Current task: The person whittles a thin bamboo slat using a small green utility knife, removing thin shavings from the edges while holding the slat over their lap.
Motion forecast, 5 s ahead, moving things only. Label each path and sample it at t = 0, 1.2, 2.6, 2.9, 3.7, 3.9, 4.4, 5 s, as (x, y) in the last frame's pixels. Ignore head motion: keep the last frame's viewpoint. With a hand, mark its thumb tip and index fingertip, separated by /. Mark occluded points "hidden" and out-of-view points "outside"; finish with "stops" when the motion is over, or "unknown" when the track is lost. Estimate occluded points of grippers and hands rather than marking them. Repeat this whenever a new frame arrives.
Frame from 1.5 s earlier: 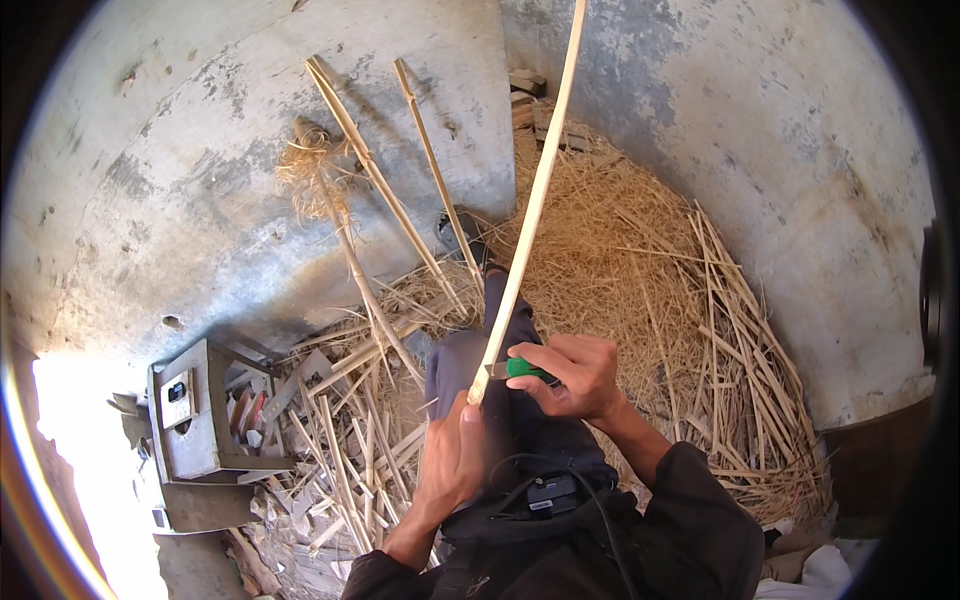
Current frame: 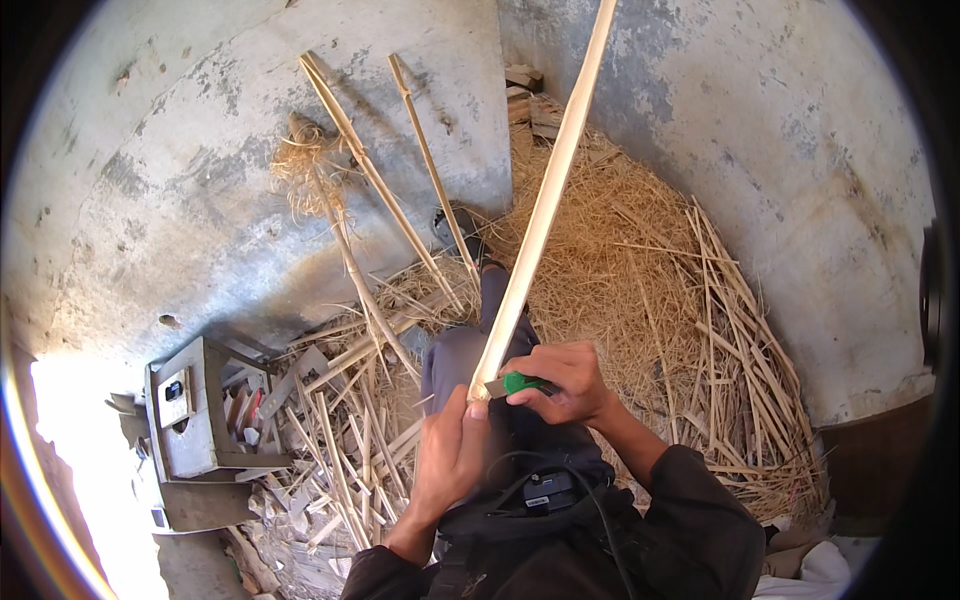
long pale bamboo slat: (540, 225) (558, 251) (546, 232) (547, 234) (556, 274) (552, 285) (554, 253) (548, 234)
small green utility knife: (519, 384) (628, 254) (528, 371) (529, 368) (602, 254) (641, 210) (568, 314) (530, 359)
left hand: (476, 400)/(481, 409) (472, 425)/(470, 438) (485, 399)/(475, 414) (482, 402)/(472, 419) (479, 446)/(473, 448) (472, 458)/(470, 460) (480, 429)/(477, 435) (488, 388)/(486, 389)
right hand: (503, 401)/(509, 372) (611, 259)/(607, 253) (509, 384)/(522, 355) (509, 381)/(522, 353) (583, 256)/(585, 247) (629, 212)/(618, 212) (538, 315)/(531, 308) (521, 370)/(523, 345)

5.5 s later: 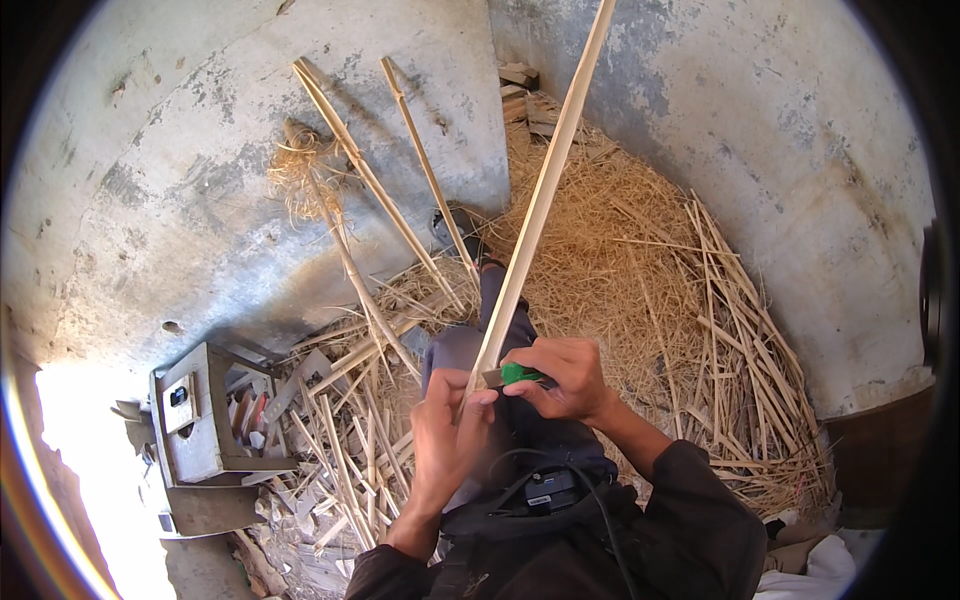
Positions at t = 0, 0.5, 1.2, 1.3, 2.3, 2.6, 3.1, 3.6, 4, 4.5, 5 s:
long pale bamboo slat: (533, 228) (524, 232) (523, 246) (521, 248) (514, 278) (481, 254) (523, 265) (526, 255) (510, 232) stops
small green utility knife: (516, 374) (525, 356) (544, 306) (542, 306) (616, 196) (589, 242) (574, 273) (564, 278) (527, 334) (513, 369) (512, 383)
left hand: (485, 386)/(475, 389) (483, 388)/(472, 400) (479, 415)/(470, 422) (478, 417)/(469, 424) (458, 448)/(452, 457) (446, 422)/(450, 424) (472, 420)/(473, 417) (476, 384)/(483, 389) (468, 368)/(480, 378) (462, 358)/(470, 377) (469, 357)/(471, 376)
right hand: (501, 391)/(513, 364) (508, 367)/(520, 344) (525, 316)/(538, 295) (525, 315)/(537, 293) (603, 196)/(596, 197) (577, 248)/(569, 243) (530, 279)/(523, 268) (534, 282)/(529, 271) (516, 346)/(519, 326) (503, 387)/(502, 355) (501, 398)/(503, 366)

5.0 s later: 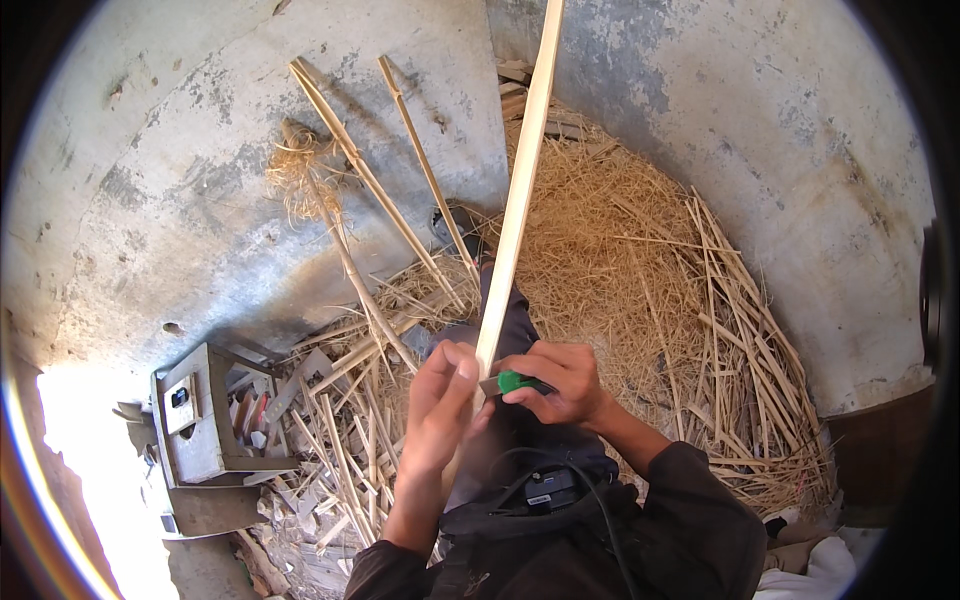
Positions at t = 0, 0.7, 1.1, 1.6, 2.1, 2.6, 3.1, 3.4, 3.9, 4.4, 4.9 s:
long pale bamboo slat: (513, 228) (522, 229) (521, 233) (519, 231) (509, 234) (535, 247) (539, 239) (545, 228) (546, 227) (554, 228) (556, 230)
small green utility knife: (511, 382) (519, 383) (520, 378) (517, 377) (515, 371) (567, 293) (544, 325) (527, 372) (520, 386) (528, 384) (529, 379)
left hand: (468, 357)/(469, 376) (476, 369)/(479, 385) (473, 381)/(477, 397) (466, 386)/(472, 401) (459, 389)/(465, 405) (478, 410)/(486, 405) (485, 407)/(487, 382) (507, 408)/(486, 355) (525, 414)/(500, 340) (525, 412)/(509, 356) (522, 417)/(508, 368)
right hand: (500, 398)/(502, 365) (507, 401)/(509, 366) (506, 394)/(512, 360) (503, 391)/(509, 360) (503, 383)/(509, 351) (551, 301)/(560, 278) (529, 337)/(538, 309) (510, 387)/(516, 351) (507, 398)/(511, 366) (510, 398)/(517, 364) (514, 391)/(521, 357)

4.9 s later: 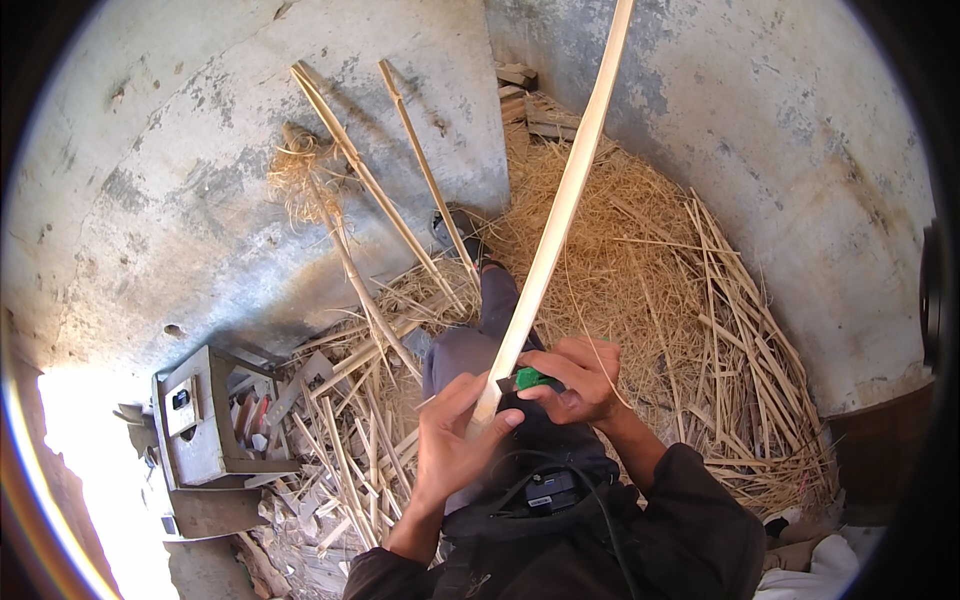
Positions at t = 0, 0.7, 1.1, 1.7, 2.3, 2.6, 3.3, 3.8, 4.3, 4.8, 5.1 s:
long pale bamboo slat: (555, 232) (549, 234) (544, 234) (547, 251) (543, 266) (563, 303) (529, 284) (532, 282) (516, 251) (519, 248) (525, 259)
small green utility knife: (530, 379) (527, 378) (523, 377) (559, 316) (570, 287) (639, 200) (577, 281) (585, 289) (527, 349) (519, 356) (546, 322)
left hand: (523, 417)/(508, 370) (510, 418)/(501, 378) (506, 419)/(496, 378) (506, 432)/(496, 392) (500, 440)/(491, 403) (500, 462)/(494, 428) (488, 421)/(483, 396) (496, 392)/(497, 378) (471, 370)/(487, 385) (472, 367)/(487, 390) (472, 379)/(485, 402)
right hand: (515, 392)/(521, 358) (511, 390)/(518, 354) (509, 391)/(516, 354) (542, 327)/(553, 299) (550, 296)/(555, 273) (633, 206)/(623, 196) (542, 288)/(526, 266) (532, 298)/(529, 296) (509, 364)/(520, 337) (502, 371)/(516, 345) (526, 331)/(541, 310)

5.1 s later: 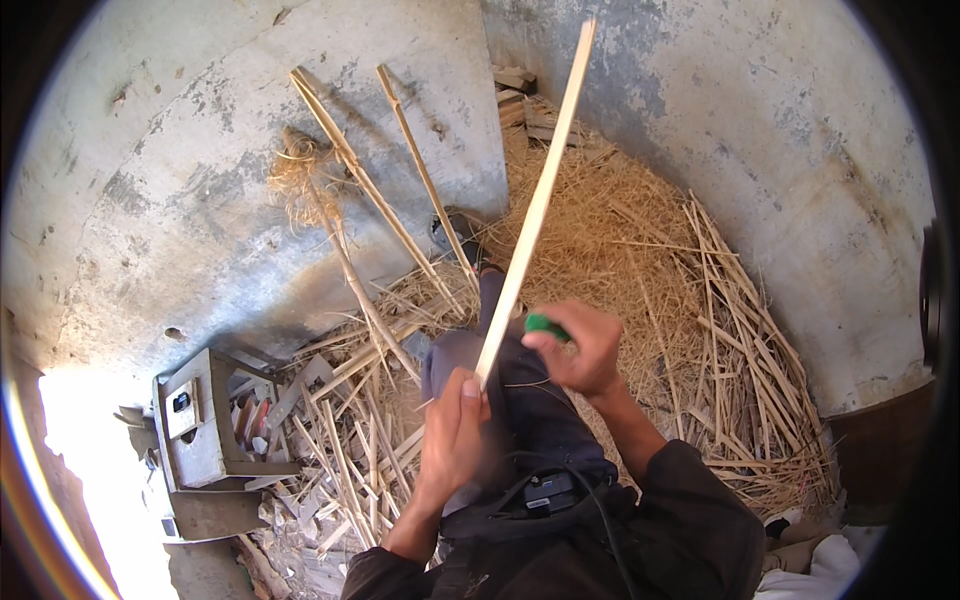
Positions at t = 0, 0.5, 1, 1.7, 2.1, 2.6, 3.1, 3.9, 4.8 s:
long pale bamboo slat: (521, 261) (505, 263) (521, 248) (535, 271) (542, 295) (508, 289) (490, 252) (535, 241) (556, 241)
small green utility knife: (542, 324) (550, 329) (515, 363) (545, 331) (589, 268) (567, 285) (586, 292) (586, 279) (606, 264)
left hand: (469, 381)/(482, 403) (456, 380)/(466, 403) (470, 382)/(477, 397) (471, 401)/(479, 422) (475, 421)/(479, 442) (476, 410)/(475, 415) (474, 368)/(478, 382) (519, 350)/(534, 339) (523, 386)/(534, 378)
right hand: (521, 333)/(537, 312) (537, 331)/(543, 316) (494, 380)/(509, 351) (519, 344)/(535, 319) (572, 272)/(573, 257) (559, 299)/(570, 269) (582, 308)/(588, 282) (545, 285)/(537, 273) (563, 262)/(555, 259)

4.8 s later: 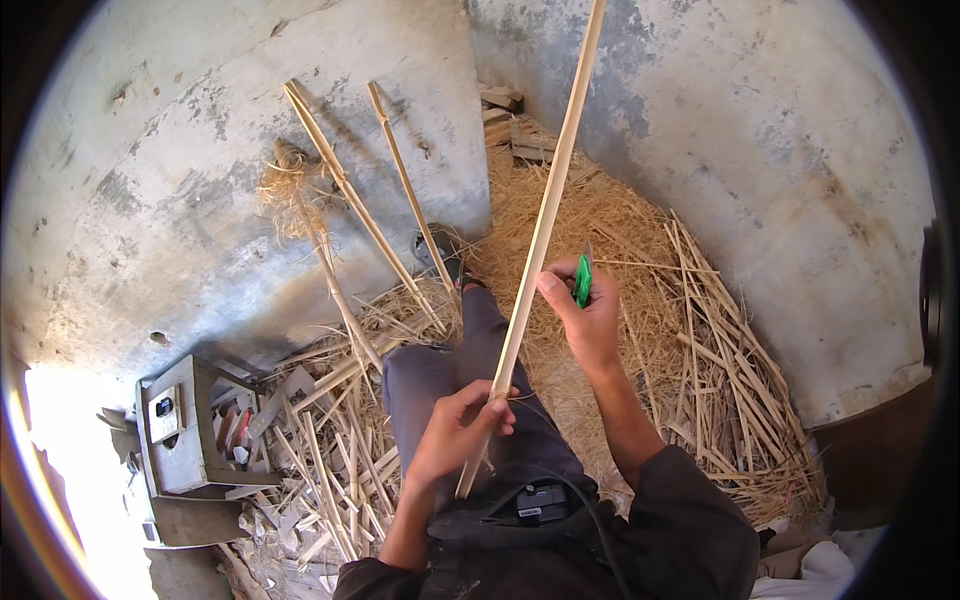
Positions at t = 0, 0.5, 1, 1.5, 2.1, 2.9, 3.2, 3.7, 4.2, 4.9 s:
long pale bamboo slat: (535, 258) (497, 237) (493, 240) (489, 245) (519, 288) (518, 299) (514, 308) (511, 278) (504, 265) (499, 275)
small green utility knife: (583, 280) (510, 361) (502, 355) (497, 358) (563, 261) (594, 229) (564, 274) (539, 311) (503, 345) (502, 346)
left hand: (502, 398)/(513, 391) (469, 372)/(481, 376) (461, 381)/(471, 399) (454, 394)/(462, 413) (465, 430)/(467, 447) (454, 449)/(460, 465) (461, 440)/(461, 445) (474, 374)/(488, 386) (457, 373)/(468, 399) (450, 381)/(462, 409)
right hand: (541, 279)/(535, 276) (493, 377)/(502, 349) (488, 372)/(495, 339) (482, 376)/(491, 344) (542, 270)/(552, 261) (583, 237)/(570, 235) (519, 282)/(515, 280) (520, 313)/(524, 303) (488, 364)/(496, 331) (487, 363)/(498, 329)

